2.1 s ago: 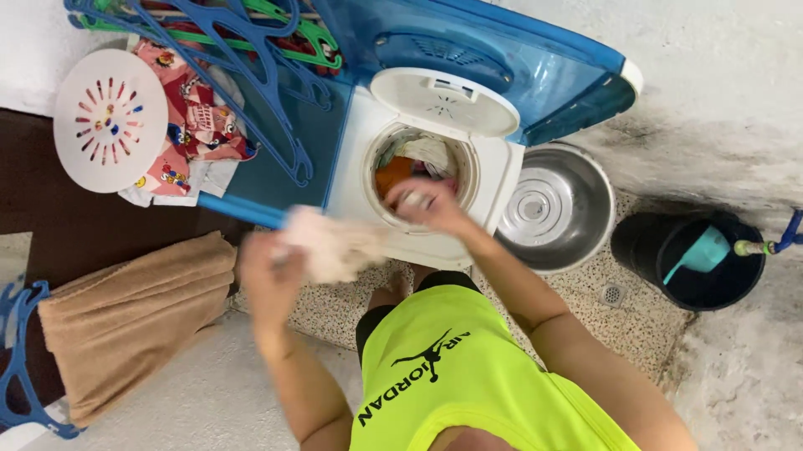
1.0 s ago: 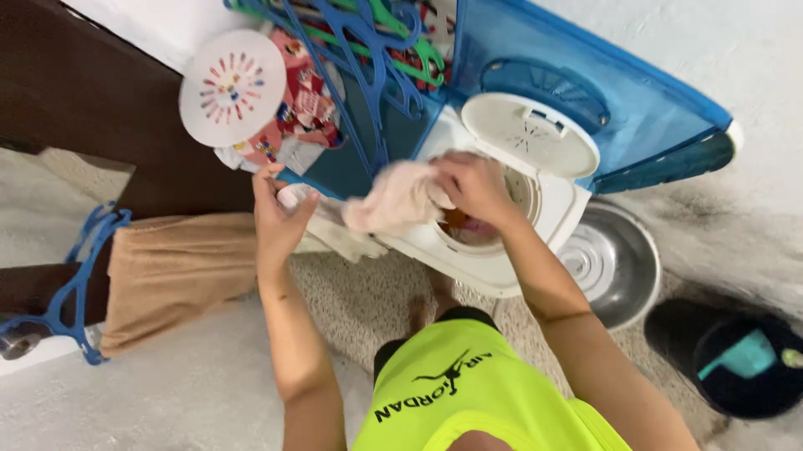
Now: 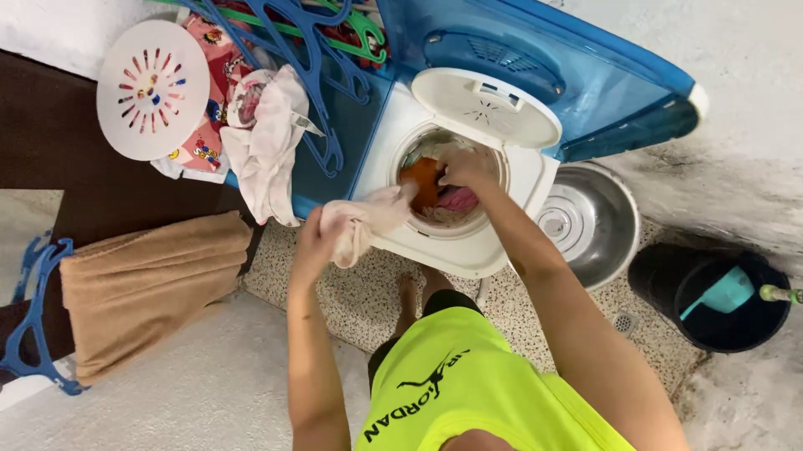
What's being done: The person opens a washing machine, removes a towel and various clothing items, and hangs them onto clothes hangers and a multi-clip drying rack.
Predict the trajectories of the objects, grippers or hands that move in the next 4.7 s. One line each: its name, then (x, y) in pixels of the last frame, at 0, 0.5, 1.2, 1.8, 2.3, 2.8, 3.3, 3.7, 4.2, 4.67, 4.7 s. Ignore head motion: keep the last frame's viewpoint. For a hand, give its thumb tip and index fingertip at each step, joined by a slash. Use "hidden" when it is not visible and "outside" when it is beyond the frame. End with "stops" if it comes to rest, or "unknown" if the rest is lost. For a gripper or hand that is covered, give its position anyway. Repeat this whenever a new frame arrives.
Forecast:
pale pink underwear: (361, 222) (351, 228) (362, 240) (364, 241) (341, 256) (372, 280) (332, 297) (339, 317) (342, 346) (435, 401) (439, 395)
pale yellow-green underwear: (449, 150) (445, 153) (361, 203) (358, 208) (361, 218) (379, 235) (339, 239) (352, 263) hidden hidden hidden
cream patterned underwear: hidden hidden hidden (457, 160) (427, 161) (409, 198) (404, 218) (402, 243) (393, 299) (473, 352) (481, 351)
left hand: (345, 222)/(343, 209) (313, 243)/(304, 223) (331, 222)/(333, 212) (332, 244)/(324, 236) (331, 226)/(338, 221) (336, 219)/(343, 212) (306, 247)/(287, 195) (371, 267)/(335, 228) (321, 288)/(370, 272) (428, 321)/(477, 320) (434, 319)/(481, 315)
right hand: (443, 172)/(443, 163) (440, 168)/(453, 158) (422, 160)/(424, 149) (455, 182)/(452, 162) (438, 161)/(434, 154) (423, 166)/(420, 148) (404, 176)/(392, 165) (446, 161)/(426, 156) (531, 234)/(550, 211) (477, 396)/(503, 376) (484, 395)/(511, 376)

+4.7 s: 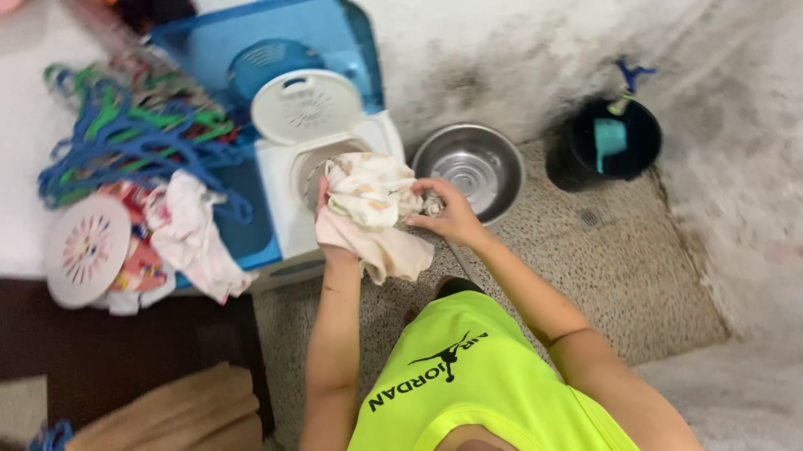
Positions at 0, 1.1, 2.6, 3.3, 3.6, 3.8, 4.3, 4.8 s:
pale pink underwear: (380, 247) (662, 206) outside (798, 110) (724, 65) (739, 48) outside outside
pale yellow-green underwear: hidden (769, 185) outside outside outside outside outside outside
cream patterned underwear: (373, 189) outside outside outside outside outside outside outside
left hand: (322, 184)/(348, 162) (694, 168)/(676, 160) outside outside (790, 67)/(782, 71) outside outside outside
right hand: (408, 223)/(411, 197) outside outside outside outside outside outside outside

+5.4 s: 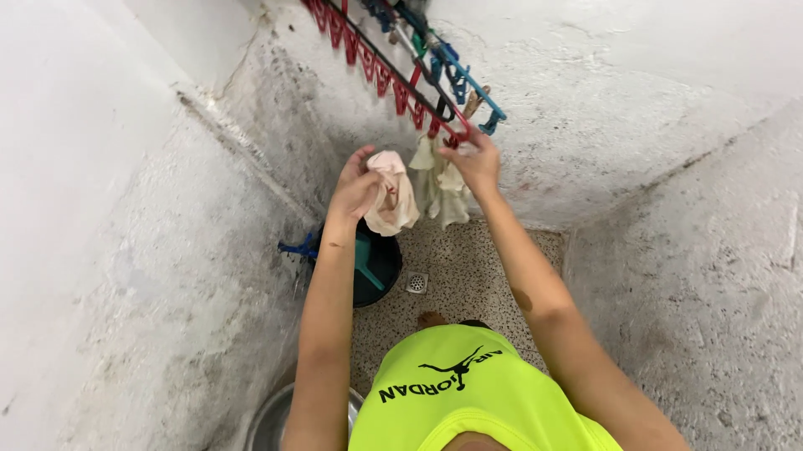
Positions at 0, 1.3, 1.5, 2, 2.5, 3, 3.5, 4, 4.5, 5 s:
pale pink underwear: (390, 194) (353, 204) (384, 218) (381, 205) (401, 194) (397, 200) (388, 203) (391, 199) (387, 194) (374, 186)
red clip hanger: (386, 63) (376, 61) (376, 61) (373, 48) (340, 58) (324, 84) (312, 88) (339, 100) (346, 86) (334, 64)
left hand: (384, 172)/(375, 148) (366, 190)/(351, 154) (380, 189)/(371, 169) (384, 159)/(382, 157) (388, 140)/(392, 136) (391, 156)/(398, 153) (379, 148)/(389, 141) (392, 145)/(400, 147) (389, 131)/(404, 133) (369, 125)/(379, 120)
right hand: (443, 149)/(459, 135) (404, 185)/(394, 179) (388, 177)/(388, 167) (402, 113)/(424, 91) (399, 115)/(414, 117) (396, 135)/(409, 136) (375, 133)/(397, 140) (386, 130)/(398, 132) (393, 121)/(400, 118) (378, 110)/(383, 107)

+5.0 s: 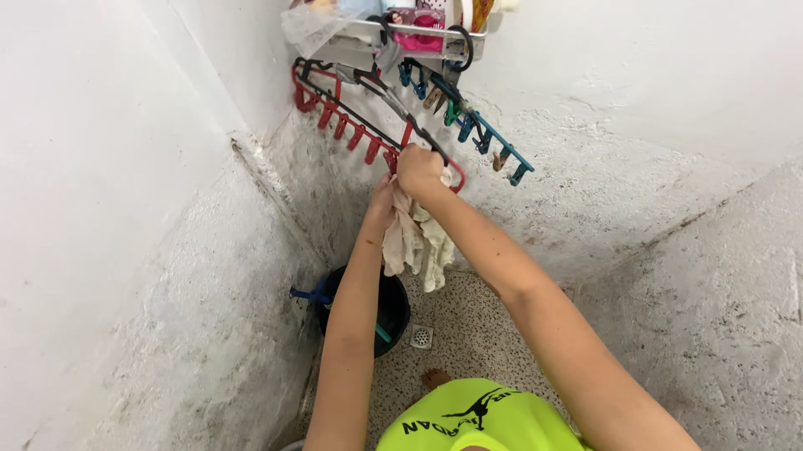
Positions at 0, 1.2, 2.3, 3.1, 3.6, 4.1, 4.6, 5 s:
pale pink underwear: (400, 232) (394, 176) (396, 187) stops
cream patterned underwear: hidden (469, 200) (513, 222) (526, 230) (529, 232) (534, 226) (514, 203) (518, 206)
red clip hanger: (374, 123) (394, 110) stops
left hand: (396, 177)/(404, 173) (403, 176)/(386, 163) (474, 215)/(473, 214) (490, 237)/(493, 226) (484, 231)/(485, 215) (495, 230)/(492, 216) (491, 197)/(490, 194) (492, 191)/(496, 189)
right hand: (408, 164)/(411, 161) (459, 172)/(448, 182) (492, 233)/(493, 229) (502, 222)/(503, 226) (505, 237)/(502, 233) (505, 221)/(505, 216) (504, 176)/(511, 169) (503, 177)/(513, 185)

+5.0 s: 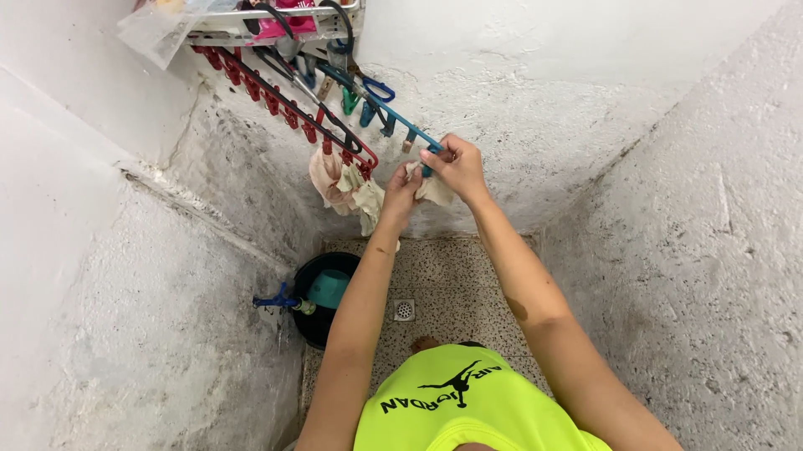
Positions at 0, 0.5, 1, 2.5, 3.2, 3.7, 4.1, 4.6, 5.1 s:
left hand: (419, 167)/(424, 164) (409, 196)/(404, 184) (358, 359)/(347, 345) outside outside outside outside outside outside
right hand: (423, 153)/(435, 158) (429, 166)/(437, 143) (389, 296)/(381, 280) outside outside outside outside outside outside

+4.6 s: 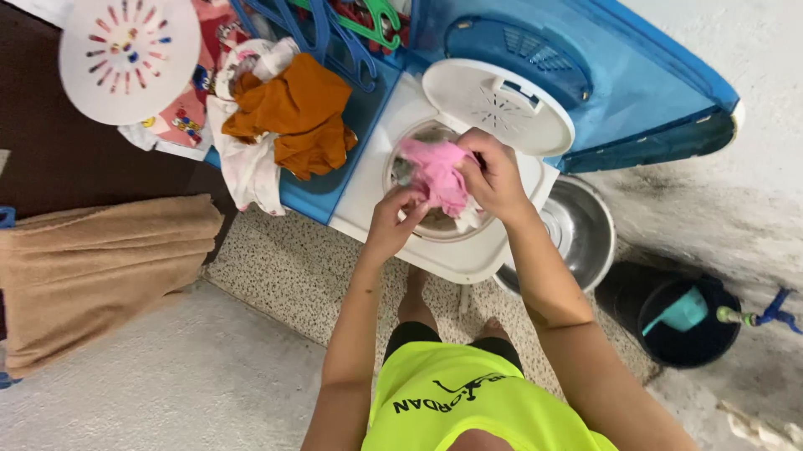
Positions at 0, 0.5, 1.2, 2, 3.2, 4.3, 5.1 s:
orange garment: (295, 115) (295, 115) (327, 116) (333, 90) stops
pink and white garment: (442, 178) (352, 207) (151, 211) (279, 144) (286, 159) stops
pale mint underwear: (403, 169) (403, 169) (403, 169) (410, 162) (422, 145) (336, 230) (371, 209)
green garment: hidden hidden hidden (417, 188) (417, 188) (427, 135) (264, 65)
left hand: (427, 208)/(424, 194) (348, 222)/(354, 213) (155, 220)/(135, 188) (335, 146)/(294, 127) (386, 181)/(332, 137) (304, 210)/(314, 196) (365, 192)/(359, 177)
right hand: (458, 159)/(462, 148) (405, 107)/(398, 86) (372, 95)/(353, 73) (427, 163)/(420, 161) (453, 158)/(441, 166) (437, 121)/(407, 121) (412, 216)/(414, 216)

